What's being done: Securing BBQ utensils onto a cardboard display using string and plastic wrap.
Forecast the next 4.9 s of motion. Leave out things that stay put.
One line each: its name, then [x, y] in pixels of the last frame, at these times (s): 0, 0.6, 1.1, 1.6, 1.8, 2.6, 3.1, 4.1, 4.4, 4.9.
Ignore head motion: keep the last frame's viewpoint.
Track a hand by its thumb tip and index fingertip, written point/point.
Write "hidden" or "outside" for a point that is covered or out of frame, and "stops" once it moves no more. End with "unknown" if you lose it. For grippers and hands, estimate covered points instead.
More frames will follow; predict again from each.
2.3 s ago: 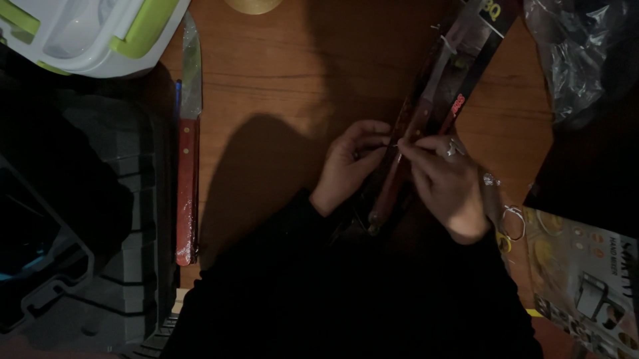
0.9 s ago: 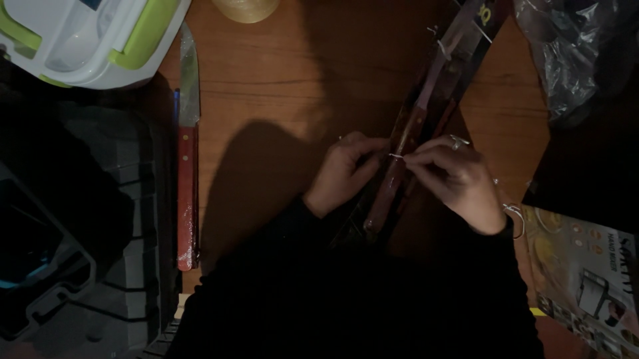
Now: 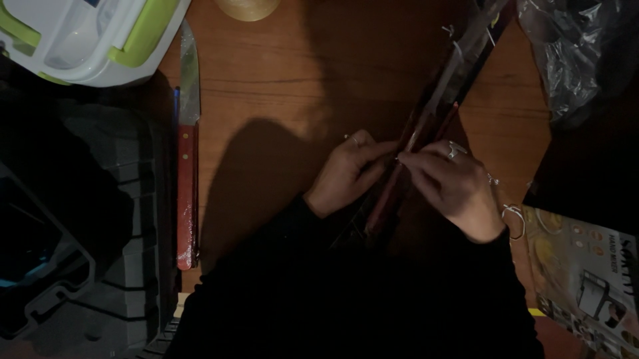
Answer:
long cardboard display card with BBQ utensil: [423, 120] [422, 120] [420, 120] [420, 122] [419, 124] [420, 125] [401, 122] [404, 129] [408, 126] [410, 129]
short white twist tie: [397, 158] [397, 160] [397, 160] [397, 161] [396, 161] [398, 161] [392, 158] hidden hidden [415, 150]
left hand: [381, 166]/[394, 143] [381, 169]/[398, 144] [382, 164]/[395, 147] [378, 165]/[393, 145] [377, 164]/[391, 147] [380, 164]/[387, 163] [372, 162]/[382, 153] [397, 160]/[396, 163] [410, 145]/[402, 143] [407, 151]/[413, 138]
right hand: [412, 167]/[403, 153] [410, 175]/[405, 160] [409, 170]/[398, 157] [411, 173]/[408, 161] [411, 174]/[406, 162] [413, 172]/[414, 164] [409, 167]/[412, 161] [432, 163]/[440, 146] [425, 160]/[428, 152] [421, 160]/[427, 152]

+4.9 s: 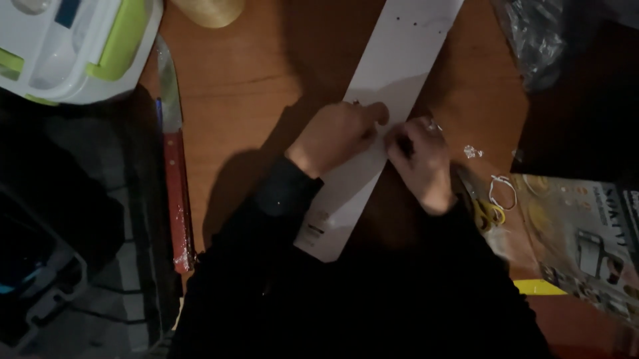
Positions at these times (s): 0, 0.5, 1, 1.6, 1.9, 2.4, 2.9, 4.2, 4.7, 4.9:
short white twist tie: [382, 134] [391, 135] [389, 135] [390, 132] [393, 134] [388, 137] [391, 139] stops

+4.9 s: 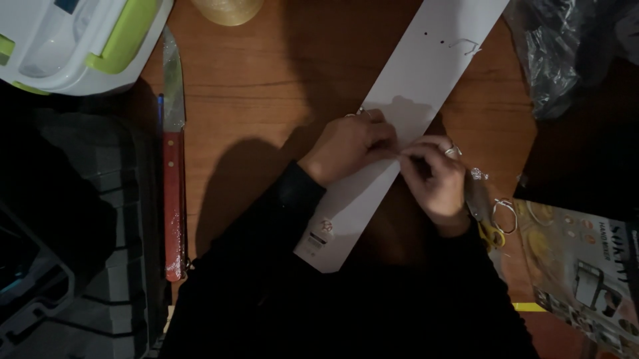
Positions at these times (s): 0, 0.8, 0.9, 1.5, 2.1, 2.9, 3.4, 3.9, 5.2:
short white twist tie: [398, 153] [399, 148] [399, 149] [394, 149] [391, 154] [411, 149] stops
white twist tie: [468, 45] [468, 45] [468, 45] [468, 45] [468, 45] [468, 45] [481, 48] [480, 49] [485, 47]
left hand: [394, 153]/[390, 144] [392, 157]/[389, 148] [391, 157]/[388, 148] [394, 153]/[387, 139] [390, 161]/[381, 152] [390, 159]/[380, 143] [456, 135]/[471, 69] [442, 121]/[465, 77] [455, 99]/[475, 62]
right hand: [402, 159]/[408, 151] [405, 150]/[414, 143] [404, 152]/[412, 145] [400, 160]/[403, 149] [398, 163]/[398, 151] [482, 79]/[498, 53] [483, 58]/[486, 38] [485, 57]/[491, 51] [496, 41]/[495, 36]

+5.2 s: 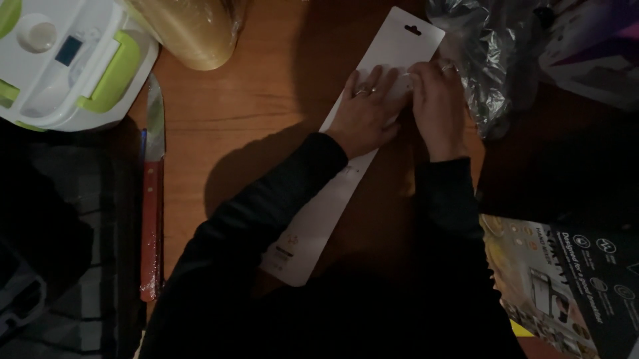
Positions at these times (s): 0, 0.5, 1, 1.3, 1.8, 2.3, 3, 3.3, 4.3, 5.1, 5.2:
right hand: [416, 74]/[416, 71] [422, 87]/[409, 66] [419, 82]/[400, 78] [426, 84]/[402, 83] [427, 86]/[402, 83] [403, 82]/[400, 79] [404, 76]/[418, 69] [429, 74]/[413, 68] [407, 77]/[421, 78] [408, 87]/[409, 78] [407, 87]/[410, 78]

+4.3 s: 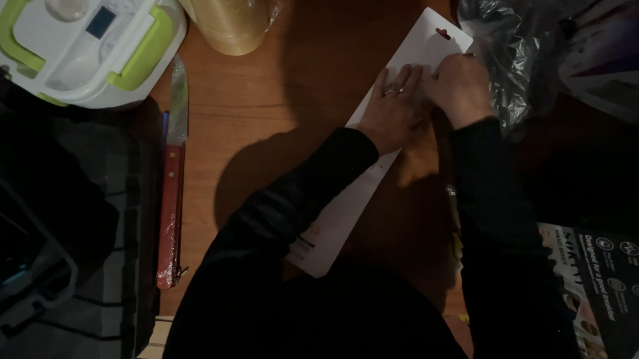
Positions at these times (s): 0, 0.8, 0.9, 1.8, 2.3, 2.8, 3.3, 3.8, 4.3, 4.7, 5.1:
right hand: [429, 78]/[443, 79] [432, 87]/[434, 78] [431, 88]/[434, 78] [439, 80]/[432, 73] [456, 73]/[433, 72] [439, 72]/[441, 68] [444, 71]/[445, 63] [452, 72]/[444, 75] [445, 71]/[439, 69] stops

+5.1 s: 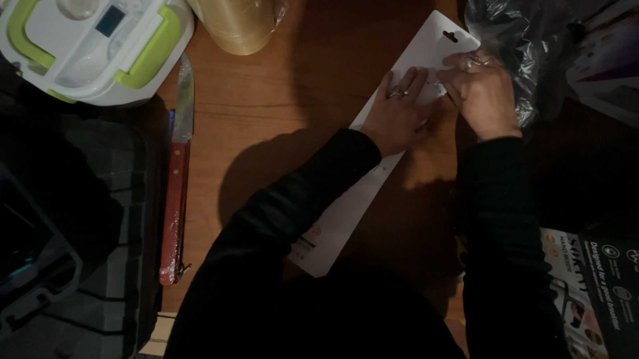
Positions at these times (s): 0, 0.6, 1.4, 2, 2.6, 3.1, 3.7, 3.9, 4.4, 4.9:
left hand: [428, 128]/[440, 100] [426, 128]/[440, 101] [424, 128]/[438, 102] [426, 127]/[434, 105] [424, 132]/[432, 107] [427, 124]/[436, 99] [425, 126]/[435, 101] [425, 129]/[432, 106] [425, 132]/[427, 108] [422, 129]/[434, 106]
right hand: [446, 80]/[443, 81] [445, 80]/[445, 76] [444, 83]/[443, 77] [445, 90]/[445, 81] [442, 84]/[447, 79] [443, 87]/[448, 84] [438, 92]/[439, 83] [434, 87]/[439, 80] [436, 90]/[443, 78] [442, 97]/[432, 78]

